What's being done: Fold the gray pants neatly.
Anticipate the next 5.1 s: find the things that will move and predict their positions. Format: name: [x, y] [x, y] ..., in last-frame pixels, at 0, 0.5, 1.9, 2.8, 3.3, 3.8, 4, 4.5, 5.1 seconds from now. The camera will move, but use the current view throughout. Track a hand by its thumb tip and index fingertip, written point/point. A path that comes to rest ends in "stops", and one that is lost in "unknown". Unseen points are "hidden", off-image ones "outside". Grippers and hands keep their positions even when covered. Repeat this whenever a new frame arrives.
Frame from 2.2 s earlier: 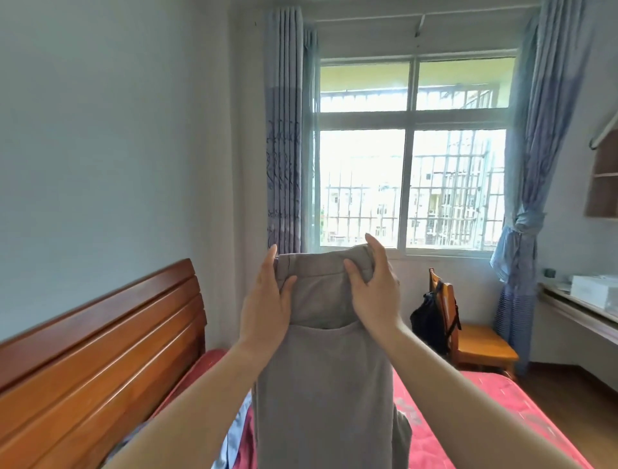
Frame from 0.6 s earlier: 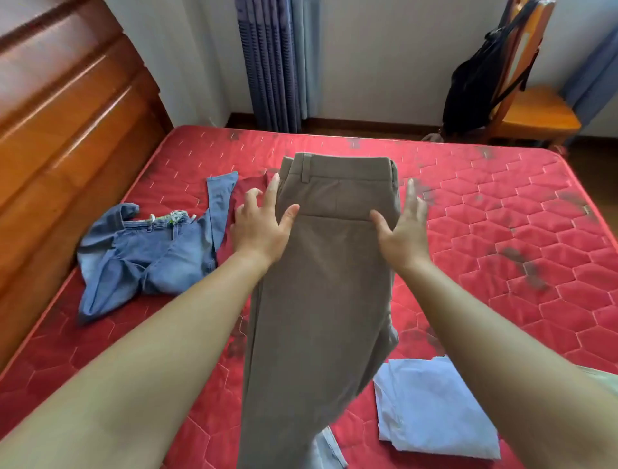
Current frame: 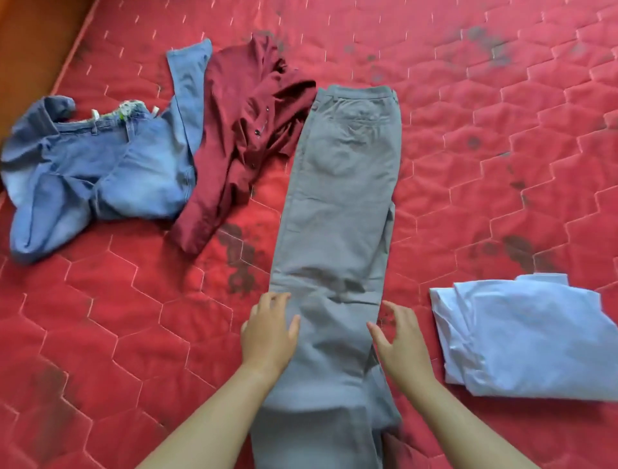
gray pants: [333, 276] [329, 286] [336, 312] [330, 341] [322, 351] [334, 350] [340, 346] [341, 379] [350, 432]
left hand: [298, 313]/[287, 290] [290, 357]/[265, 325] [265, 445]/[246, 414] outside/[253, 443] outside/[250, 456] outside/[289, 460] outside/[298, 447] outside outside
right hand: [369, 327]/[379, 305] [356, 394]/[368, 377] [380, 458]/[378, 440] outside outside outside outside outside outside

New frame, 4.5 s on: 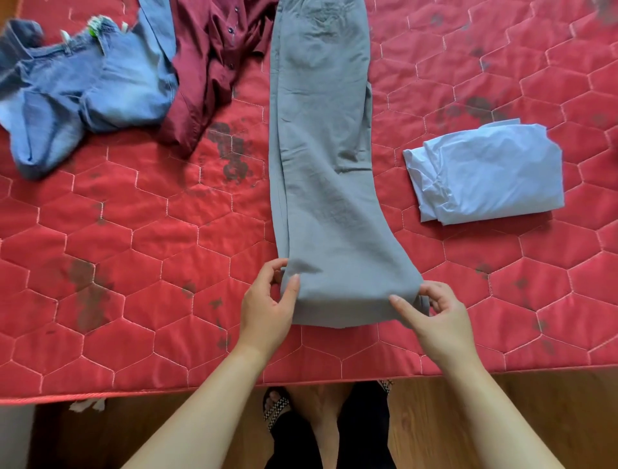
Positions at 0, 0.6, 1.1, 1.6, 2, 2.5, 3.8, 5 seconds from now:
gray pants: [326, 169] [333, 179] [332, 216] [332, 221] [331, 221] [337, 182] [332, 131] [329, 106]
left hand: [298, 275]/[295, 260] [309, 269]/[306, 243] [303, 337]/[288, 300] [303, 343]/[293, 321] [290, 351]/[281, 334] [307, 297]/[300, 268] [301, 208]/[292, 205] [286, 16]/[257, 12]
right hand: [390, 296]/[400, 293] [433, 270]/[433, 276] [391, 333]/[411, 301] [364, 347]/[381, 324] [380, 363]/[395, 348] [386, 325]/[395, 316] [374, 196]/[383, 192] outside

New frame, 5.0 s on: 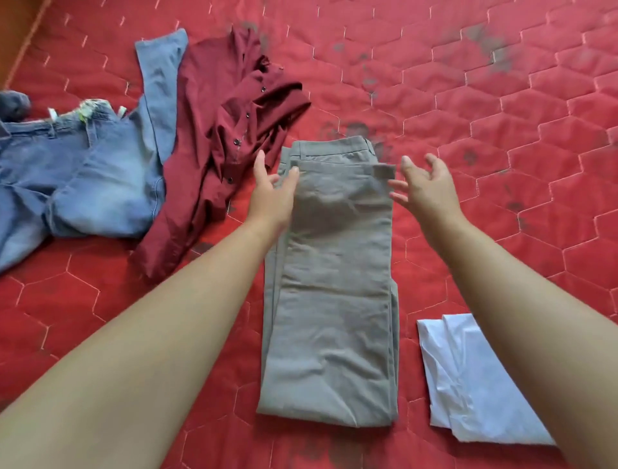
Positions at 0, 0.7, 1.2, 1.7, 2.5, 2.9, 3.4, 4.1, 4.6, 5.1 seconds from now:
gray pants: [333, 285] [332, 282] [330, 344] [327, 356] [325, 346] [325, 346] [326, 351] [323, 298] [323, 278] [322, 318]
left hand: [296, 170]/[263, 152] [293, 300]/[275, 277] [280, 360]/[269, 349] [302, 280]/[282, 266] [305, 423]/[300, 374] outside/[299, 449] outside/[299, 461] [267, 274]/[259, 266] [290, 294]/[259, 263] [267, 337]/[252, 302]
right hand: [399, 159]/[421, 154] [372, 312]/[387, 295] [364, 356]/[372, 339] [367, 286]/[368, 275] [349, 414]/[354, 372] outside/[358, 444] outside [368, 247]/[370, 241] [368, 293]/[385, 278] [381, 328]/[393, 329]

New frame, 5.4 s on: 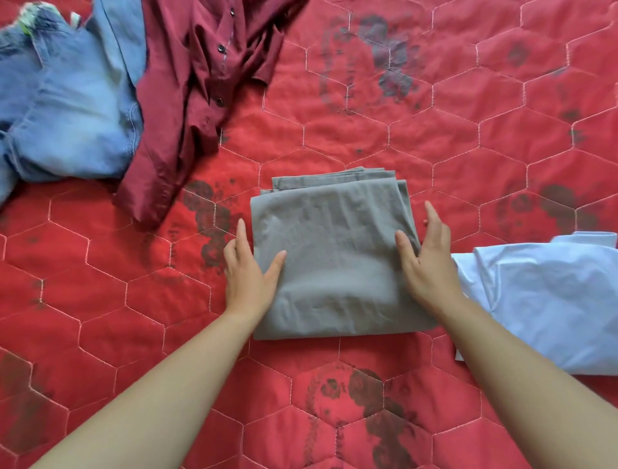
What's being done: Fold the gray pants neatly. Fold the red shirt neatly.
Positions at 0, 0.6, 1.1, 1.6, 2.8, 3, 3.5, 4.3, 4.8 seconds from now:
gray pants: [338, 256] [338, 295] [359, 353] outside outside outside outside stops
left hand: [282, 252]/[238, 219] [292, 265]/[263, 233] [301, 318]/[270, 276] outside outside outside outside unknown
right hand: [399, 234]/[427, 202] [389, 279]/[405, 255] [429, 349]/[477, 313] outside outside outside outside unknown

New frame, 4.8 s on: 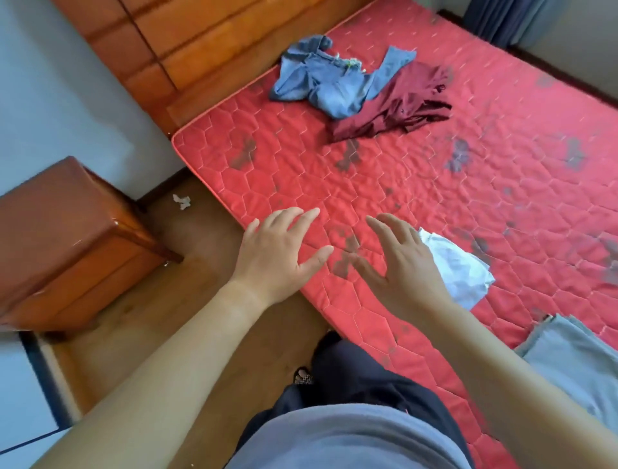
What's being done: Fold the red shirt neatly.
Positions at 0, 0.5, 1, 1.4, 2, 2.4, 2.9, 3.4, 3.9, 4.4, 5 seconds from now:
dark red button-up shirt: [406, 102] [406, 102] [406, 102] [406, 102] [397, 139] [370, 161] [366, 162] [361, 167] [365, 159] [368, 165] [368, 147]
left hand: [330, 245]/[315, 209] [318, 107]/[308, 96] [326, 40]/[328, 40] [335, 100]/[335, 95] [332, 120]/[333, 115] [346, 140]/[348, 132] [330, 144]/[335, 142] [322, 138]/[326, 139] [321, 132]/[324, 132] [312, 159]/[315, 148] [314, 118]/[316, 118]
right hand: [353, 252]/[367, 218] [340, 119]/[353, 103] [340, 61]/[358, 57] [347, 102]/[356, 98] [348, 144]/[351, 136] [362, 158]/[370, 157] [374, 169]/[380, 161] [369, 174]/[382, 170] [373, 163]/[374, 162] [347, 177]/[365, 171] [376, 159]/[386, 156]

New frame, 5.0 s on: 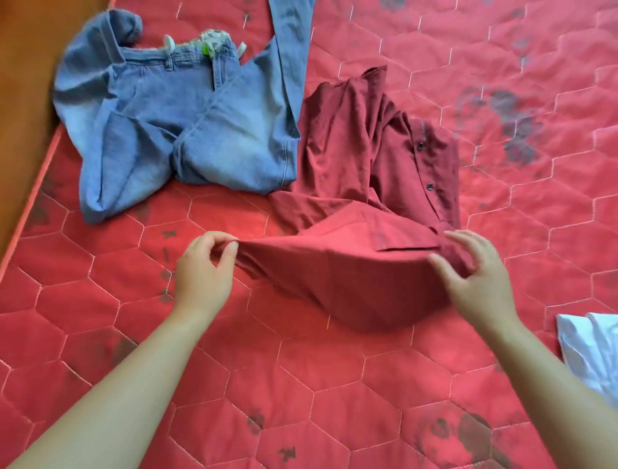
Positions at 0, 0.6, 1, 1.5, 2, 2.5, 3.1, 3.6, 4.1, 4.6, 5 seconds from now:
dark red button-up shirt: [367, 213] [363, 216] [365, 192] [360, 198] [348, 224] [332, 231] [352, 213] [351, 203] hidden hidden hidden
left hand: [232, 244]/[238, 242] [335, 298]/[339, 274] [301, 184]/[297, 173] [340, 291]/[319, 266] [252, 288]/[252, 286] [243, 297]/[241, 294] [287, 283]/[278, 268] [300, 254]/[299, 263] unknown
right hand: [431, 258]/[443, 237] [395, 297]/[395, 286] [406, 213]/[423, 180] [419, 274]/[434, 249] [359, 339]/[359, 318] [286, 272]/[288, 271] [312, 242]/[318, 223] [384, 201]/[406, 214] unknown

